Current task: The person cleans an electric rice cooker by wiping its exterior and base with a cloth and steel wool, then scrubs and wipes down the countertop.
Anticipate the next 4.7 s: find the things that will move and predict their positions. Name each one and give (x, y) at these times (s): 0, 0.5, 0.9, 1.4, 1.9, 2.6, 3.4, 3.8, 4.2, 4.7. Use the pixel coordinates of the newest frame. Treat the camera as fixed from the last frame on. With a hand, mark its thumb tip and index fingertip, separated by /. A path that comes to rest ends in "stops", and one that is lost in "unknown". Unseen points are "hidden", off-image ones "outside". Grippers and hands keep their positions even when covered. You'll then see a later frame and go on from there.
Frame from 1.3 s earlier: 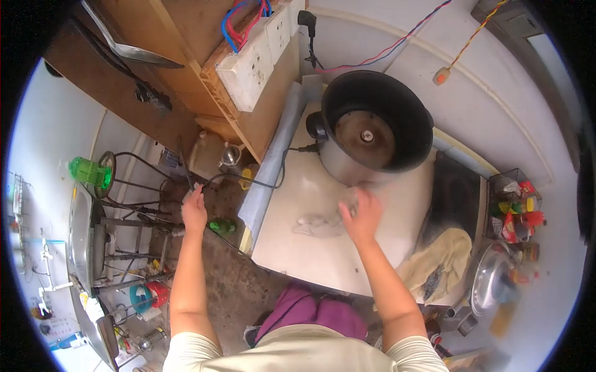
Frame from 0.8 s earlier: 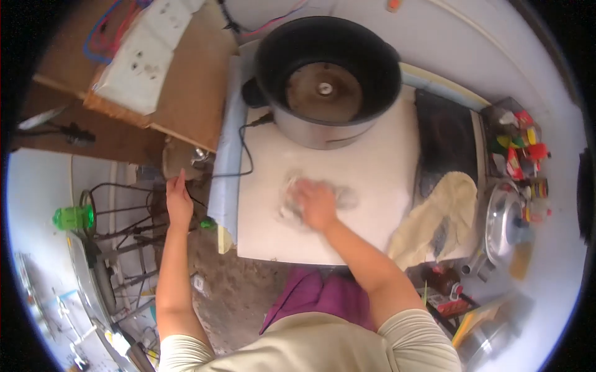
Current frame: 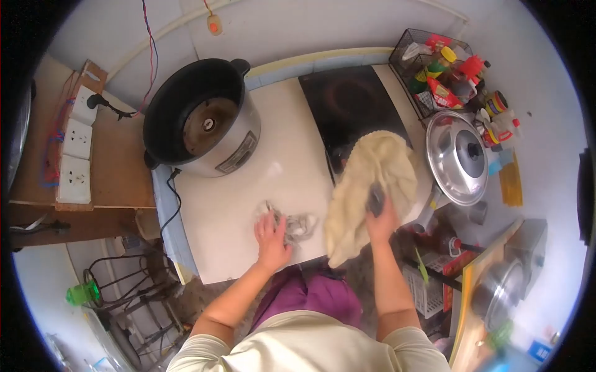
dark grey steel wool: (375, 199) (264, 207) (212, 218) stops
pale yellow towel: (369, 191) (369, 191) (382, 195) (339, 275) (268, 364) outside outside outside outside outside
left hand: (288, 243)/(283, 216) (269, 214)/(257, 207) (271, 223)/(260, 211) (326, 311)/(339, 295) outside outside outside outside outside outside
right hand: (373, 211)/(385, 196) (358, 199)/(377, 184) (359, 228)/(364, 215) (345, 288)/(332, 282) (270, 346)/(268, 345) (157, 368)/(153, 360) outside outside outside outside

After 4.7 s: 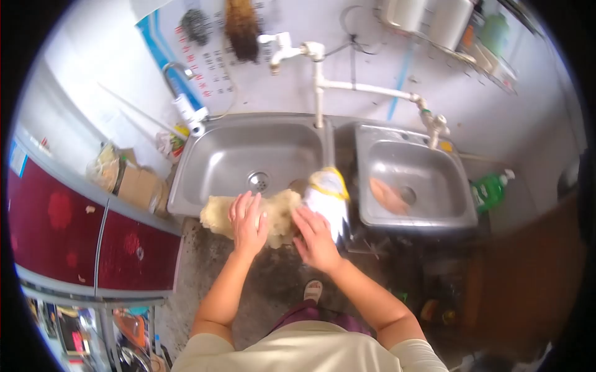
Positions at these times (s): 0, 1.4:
left hand: (263, 214)/(258, 195) outside
right hand: (298, 240)/(296, 214) outside

